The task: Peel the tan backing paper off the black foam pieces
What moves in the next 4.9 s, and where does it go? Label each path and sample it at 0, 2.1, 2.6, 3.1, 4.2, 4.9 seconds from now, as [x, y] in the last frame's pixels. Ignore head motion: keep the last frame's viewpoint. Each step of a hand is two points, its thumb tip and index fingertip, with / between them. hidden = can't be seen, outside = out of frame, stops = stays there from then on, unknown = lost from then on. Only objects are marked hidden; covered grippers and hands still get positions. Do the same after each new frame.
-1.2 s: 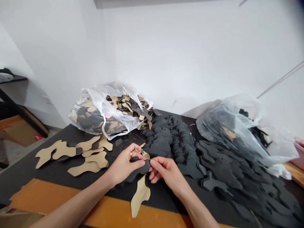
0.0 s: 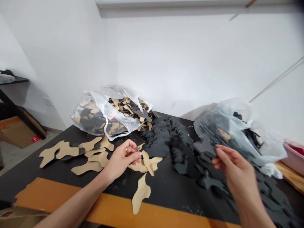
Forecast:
black foam piece: [158, 151] [156, 159] [151, 162] [143, 182] [149, 180] [149, 180]
tan-backed dark cutout: hidden hidden hidden hidden [129, 172] [137, 190]
left hand: [142, 151]/[136, 153] [125, 143]/[129, 136] unknown
right hand: [217, 149]/[216, 147] [163, 162]/[161, 154] [158, 168]/[159, 160] [150, 192]/[152, 180] [158, 183]/[158, 170] [138, 200]/[133, 177]

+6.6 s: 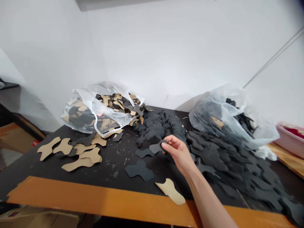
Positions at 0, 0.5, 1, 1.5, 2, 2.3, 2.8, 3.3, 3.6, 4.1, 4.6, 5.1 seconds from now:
tan-backed dark cutout: [151, 149] [150, 150] [149, 153] [145, 160] [144, 161] [144, 161] [143, 166] [139, 159] [142, 154] [142, 150] [143, 148] [140, 164]
right hand: [162, 144]/[165, 144] [160, 145]/[162, 145] [154, 148]/[153, 144] [149, 154]/[150, 147] [148, 154]/[149, 148] [148, 154]/[149, 148] [146, 159]/[147, 151] [149, 159]/[141, 157] [153, 159]/[142, 160] [151, 151]/[149, 148] [147, 152]/[152, 140] [142, 167]/[147, 163]

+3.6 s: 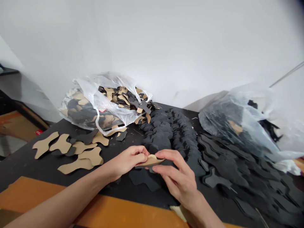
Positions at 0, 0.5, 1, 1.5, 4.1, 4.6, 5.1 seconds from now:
tan-backed dark cutout: [150, 161] [150, 156] [151, 154] [147, 173] [146, 171] [147, 176] [147, 176]
left hand: [148, 159]/[146, 161] [151, 160]/[151, 151] [147, 159]/[146, 152] [137, 177]/[145, 177] [135, 174]/[145, 177] [142, 183]/[139, 187] [137, 178]/[145, 184]
right hand: [163, 169]/[152, 171] [160, 157]/[159, 155] [156, 159]/[162, 144] [149, 177]/[156, 172] unknown

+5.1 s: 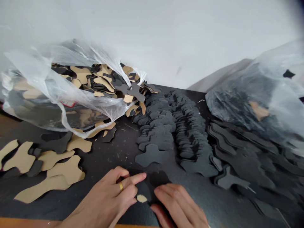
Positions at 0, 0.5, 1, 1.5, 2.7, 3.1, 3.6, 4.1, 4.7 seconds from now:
black foam piece: [144, 189] [144, 189] [144, 189] [142, 182] [144, 188] [144, 187] [144, 187] [144, 184] [267, 173]
tan-backed dark cutout: [144, 187] [144, 189] [142, 193] [139, 183] [142, 193] [142, 190] [143, 189] [142, 188] [273, 177]
left hand: [131, 193]/[142, 199] [124, 195]/[145, 178] [124, 205]/[142, 195] [127, 190]/[135, 192] [122, 198]/[131, 204] [121, 200]/[125, 206] [125, 192]/[128, 202] [120, 193]/[129, 192] [113, 161]/[117, 165]

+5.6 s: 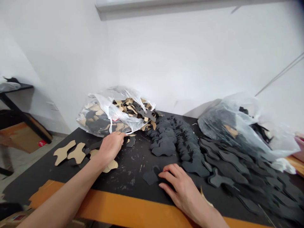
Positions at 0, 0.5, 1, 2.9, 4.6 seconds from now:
left hand: [123, 138]/[126, 139] [136, 114]/[136, 107] unknown
right hand: [163, 182]/[159, 179] [159, 175]/[158, 171] [157, 179]/[157, 171] [156, 172]/[158, 170] unknown

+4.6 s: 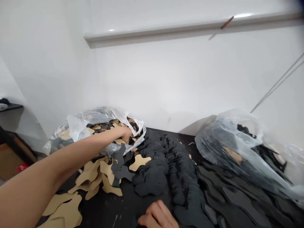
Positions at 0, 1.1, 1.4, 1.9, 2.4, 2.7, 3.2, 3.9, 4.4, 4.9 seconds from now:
handful of tan and black cutouts: hidden [117, 123] [98, 152] [108, 174] [110, 163] [101, 174] stops
tan-backed dark cutout: hidden hidden hidden hidden outside outside outside outside [147, 219] outside

